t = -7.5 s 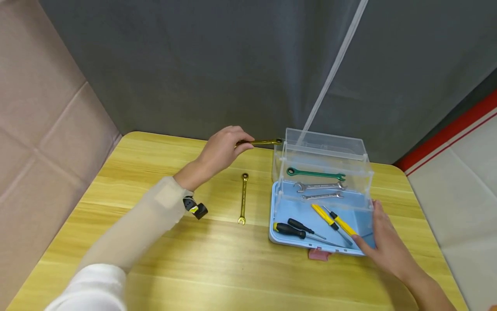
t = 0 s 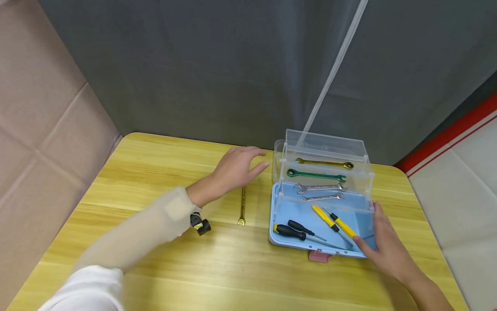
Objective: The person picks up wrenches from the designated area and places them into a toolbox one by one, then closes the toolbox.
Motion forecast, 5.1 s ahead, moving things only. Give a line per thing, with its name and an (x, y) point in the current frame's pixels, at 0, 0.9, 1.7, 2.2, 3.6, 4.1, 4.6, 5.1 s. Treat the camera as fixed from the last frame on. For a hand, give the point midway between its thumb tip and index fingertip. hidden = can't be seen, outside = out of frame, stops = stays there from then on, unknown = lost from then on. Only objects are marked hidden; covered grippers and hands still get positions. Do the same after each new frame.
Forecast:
small gold wrench: (243, 200) (243, 200) (242, 199) (238, 194) (235, 188) stops
left hand: (267, 160) (245, 185) (243, 199) (234, 196) (235, 190) stops

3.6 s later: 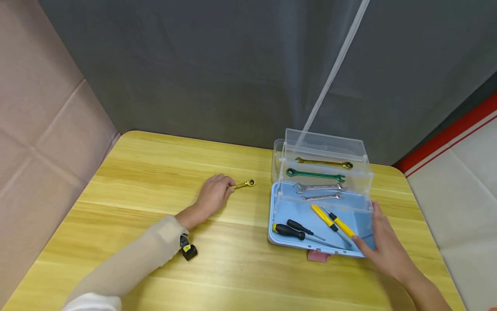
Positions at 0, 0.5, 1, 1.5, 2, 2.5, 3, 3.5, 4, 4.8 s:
small gold wrench: (234, 187) (234, 188) (235, 188) (235, 185) (236, 185) (236, 183) (237, 177) (239, 171) (240, 162) (252, 141)
left hand: (234, 189) (233, 189) (234, 190) (235, 188) (236, 187) (234, 186) (235, 181) (236, 174) (237, 166) (250, 144)

